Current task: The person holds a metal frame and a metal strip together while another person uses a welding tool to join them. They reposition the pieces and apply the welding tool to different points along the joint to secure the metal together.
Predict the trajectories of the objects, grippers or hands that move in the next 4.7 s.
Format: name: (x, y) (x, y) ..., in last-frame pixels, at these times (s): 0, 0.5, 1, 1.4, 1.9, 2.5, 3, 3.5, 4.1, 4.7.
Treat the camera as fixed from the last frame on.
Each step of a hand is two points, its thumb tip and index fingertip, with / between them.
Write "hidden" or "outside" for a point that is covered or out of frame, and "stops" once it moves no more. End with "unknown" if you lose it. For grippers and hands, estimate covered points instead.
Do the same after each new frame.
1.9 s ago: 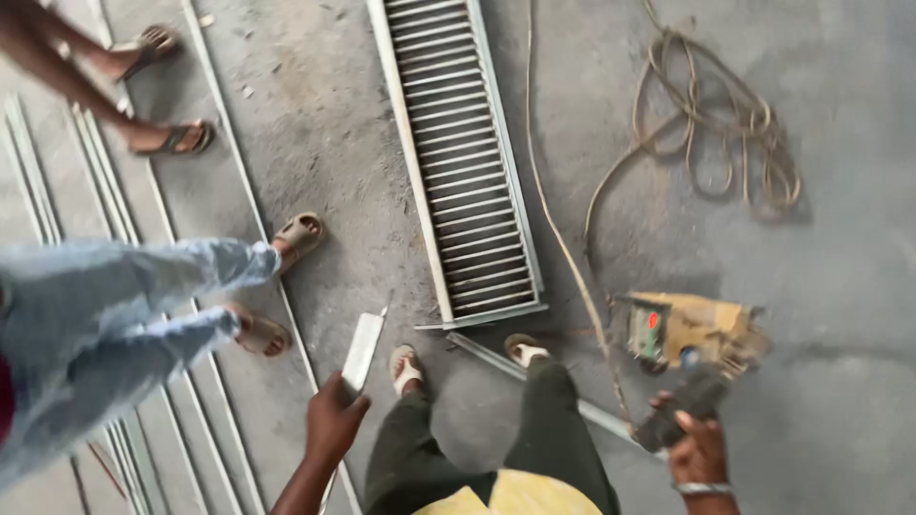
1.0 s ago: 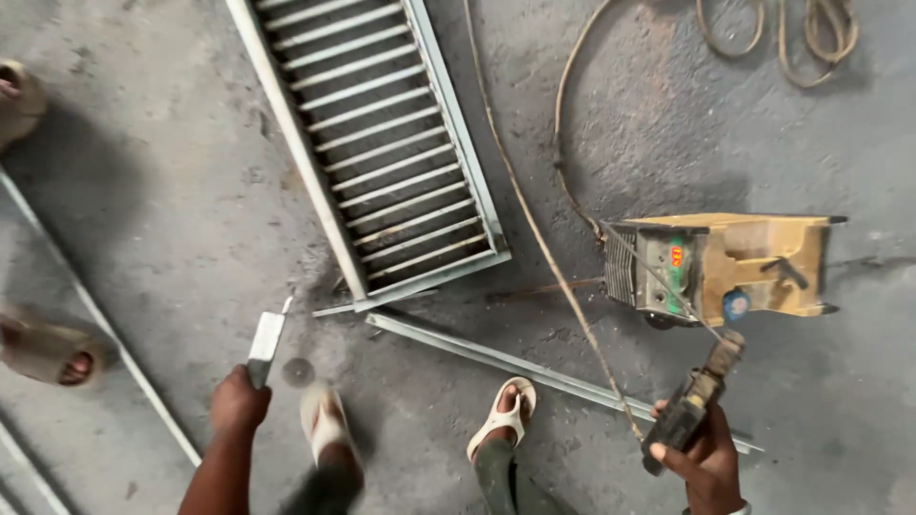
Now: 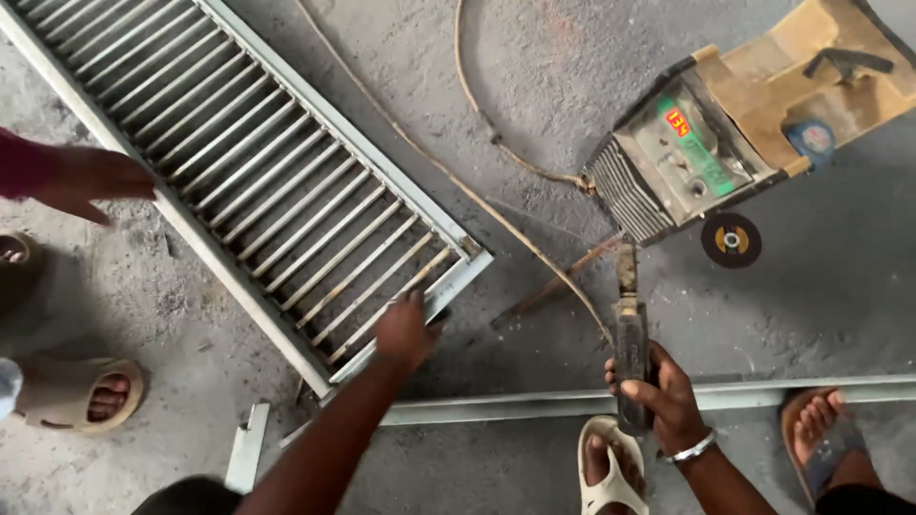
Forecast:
black welding electrode holder: (630, 340) (640, 369) (638, 370) (634, 363) (635, 368) (620, 363) (610, 356) (606, 351) (595, 334) (576, 332)
metal angle strip: (412, 319) (406, 330) (404, 326) (404, 320) (407, 318) (407, 312) (406, 310) stops
left hand: (445, 332)/(422, 302) (458, 299)/(430, 289) (455, 293)/(429, 282) (455, 288)/(429, 280) (448, 297)/(425, 275) (431, 308)/(410, 293) (431, 306)/(409, 289) stops
right hand: (628, 384)/(626, 342) (634, 423)/(635, 377) (631, 418)/(628, 379) (628, 411)/(626, 372) (624, 412)/(628, 376) (609, 408)/(617, 369) (595, 400)/(618, 360) (593, 397)/(613, 357) (575, 386)/(613, 326) (559, 388)/(608, 316)

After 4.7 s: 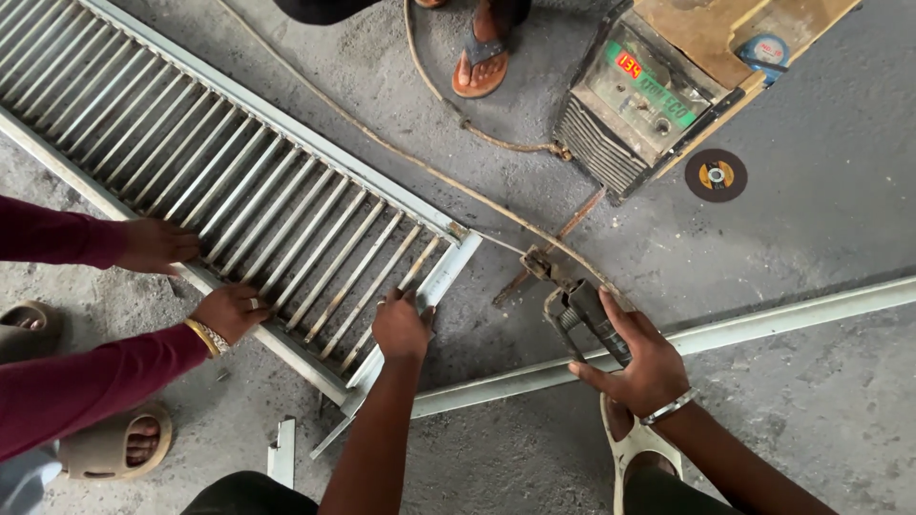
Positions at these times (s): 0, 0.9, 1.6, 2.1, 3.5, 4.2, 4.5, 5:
black welding electrode holder: (578, 309) (756, 307) (727, 292) (712, 297) (582, 299) (567, 288) (557, 283) (548, 282)
metal angle strip: (412, 322) (408, 321) (403, 315) (397, 310) (395, 312) stops
left hand: (432, 311)/(415, 297) (427, 311)/(410, 294) (423, 304)/(407, 284) (417, 298)/(400, 275) stops
right hand: (573, 369)/(607, 286) (766, 407)/(806, 273) (714, 386)/(765, 254) (696, 387)/(755, 247) (581, 367)/(614, 272) (569, 353)/(597, 259) (559, 347)/(586, 255) (550, 348)/(578, 254)

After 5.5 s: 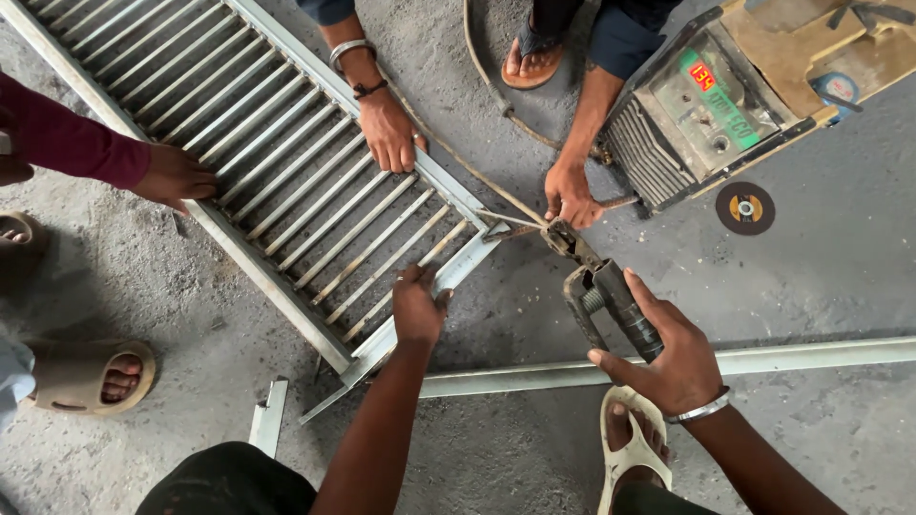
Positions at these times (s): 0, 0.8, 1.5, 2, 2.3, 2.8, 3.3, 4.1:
black welding electrode holder: (601, 292) (593, 281) (588, 282) (593, 289) (598, 289) (572, 278) (582, 281) (606, 282)
left hand: (449, 295)/(433, 267) (448, 294)/(435, 266) (453, 294)/(438, 274) (454, 293)/(439, 285) (455, 294)/(441, 276) (452, 297)/(437, 287) (453, 292)/(439, 281) (456, 290)/(439, 269)
right hand: (595, 360)/(634, 270) (584, 344)/(625, 258) (581, 338)/(615, 256) (588, 345)/(622, 263) (593, 348)/(628, 264) (572, 339)/(601, 248) (583, 343)/(611, 253) (597, 344)/(641, 259)

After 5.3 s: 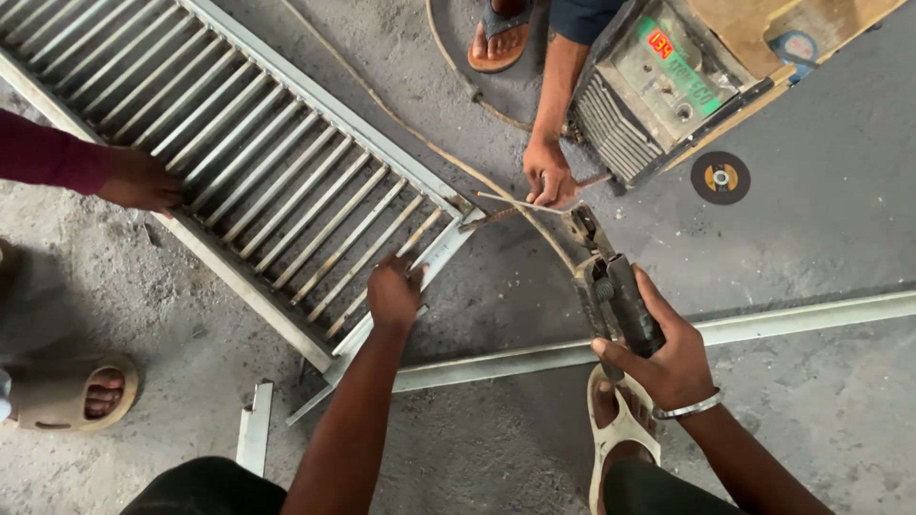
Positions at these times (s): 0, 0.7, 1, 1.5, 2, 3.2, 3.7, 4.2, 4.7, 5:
black welding electrode holder: (605, 286) (606, 285) (604, 288) (602, 287) (590, 280) (580, 279) (579, 281) (574, 282) (570, 280) (563, 276)
left hand: (428, 273)/(412, 258) (425, 263)/(418, 265) (425, 262)/(417, 264) (421, 265)/(415, 267) (420, 262)/(415, 259) (419, 263)/(414, 263) stops
right hand: (597, 346)/(640, 267) (599, 343)/(636, 263) (596, 346)/(633, 268) (594, 346)/(633, 266) (584, 345)/(624, 263) (571, 342)/(614, 263) (569, 343)/(613, 265) (567, 345)/(606, 263) (561, 341)/(600, 258) (557, 339)/(594, 256)

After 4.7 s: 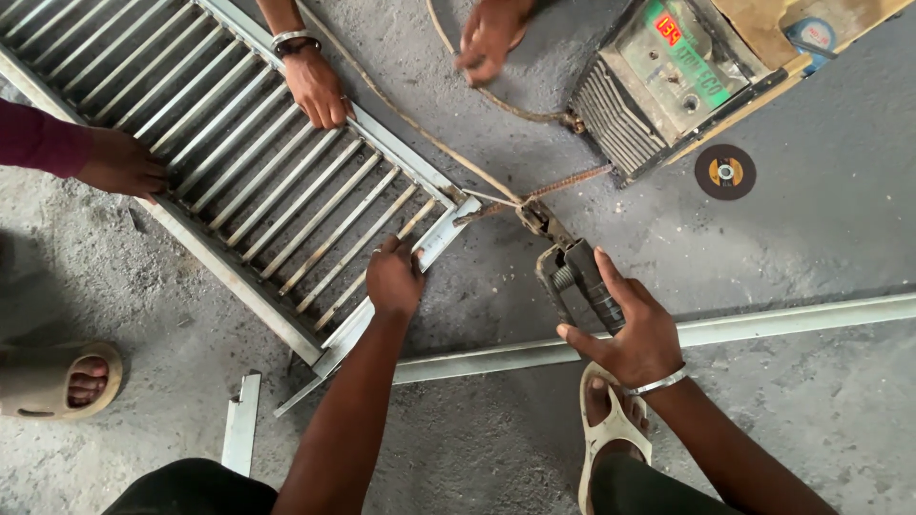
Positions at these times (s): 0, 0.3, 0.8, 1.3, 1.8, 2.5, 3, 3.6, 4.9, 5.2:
black welding electrode holder: (571, 270) (564, 266) (562, 266) (554, 261) (552, 252) (567, 254) (560, 247) (566, 253) (564, 244) (560, 245)
metal angle strip: (398, 286) (395, 285) (397, 285) (394, 285) (391, 281) (394, 275) (390, 272) stops
left hand: (415, 255)/(411, 253) (414, 254)/(409, 254) (414, 252)/(410, 250) (410, 249)/(409, 243) (406, 249)/(406, 228) (410, 243)/(405, 244) (406, 241)/(401, 242) (409, 240)/(410, 217) stops
right hand: (562, 333)/(602, 247) (558, 332)/(596, 245) (558, 334)/(590, 245) (562, 322)/(531, 286) (552, 317)/(578, 225) (566, 320)/(598, 228) (563, 313)/(587, 221) (573, 314)/(579, 246) (570, 305)/(592, 222) (563, 307)/(581, 220)

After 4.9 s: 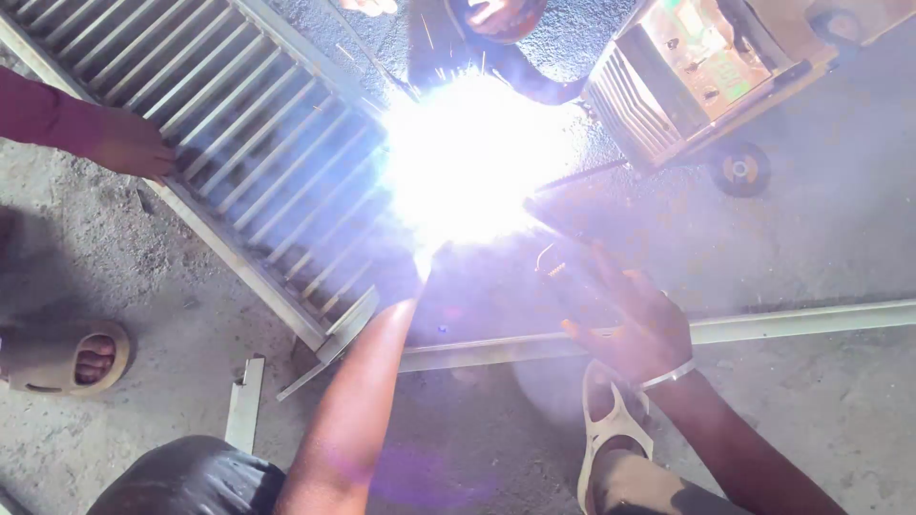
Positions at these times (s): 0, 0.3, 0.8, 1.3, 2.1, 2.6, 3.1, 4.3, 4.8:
black welding electrode holder: (570, 266) (566, 266) (569, 270) (603, 264) (612, 266) (609, 261) (639, 242) (633, 199) (616, 158)
metal angle strip: (399, 275) (396, 280) (402, 285) (405, 282) (414, 280) (413, 277) (430, 260) (438, 231) (422, 223)
long metal frame with bars: (183, 79) (183, 79) (183, 79) (183, 79) (183, 79) (183, 79) (204, 115) (258, 145) (229, 139)
left hand: (419, 246)/(415, 232) (418, 252)/(410, 233) (426, 250)/(411, 223) (427, 250)/(422, 234) (428, 257)/(427, 244) (424, 255)/(421, 248) (306, 282)/(314, 263) (410, 261)/(411, 251) (400, 247)/(402, 242)
right hand: (572, 327)/(598, 246) (566, 328)/(589, 243) (571, 335)/(597, 242) (589, 326)/(640, 240) (597, 325)/(646, 245) (595, 319)/(641, 237) (626, 297)/(658, 214) (622, 252)/(644, 175) (616, 218)/(625, 140)

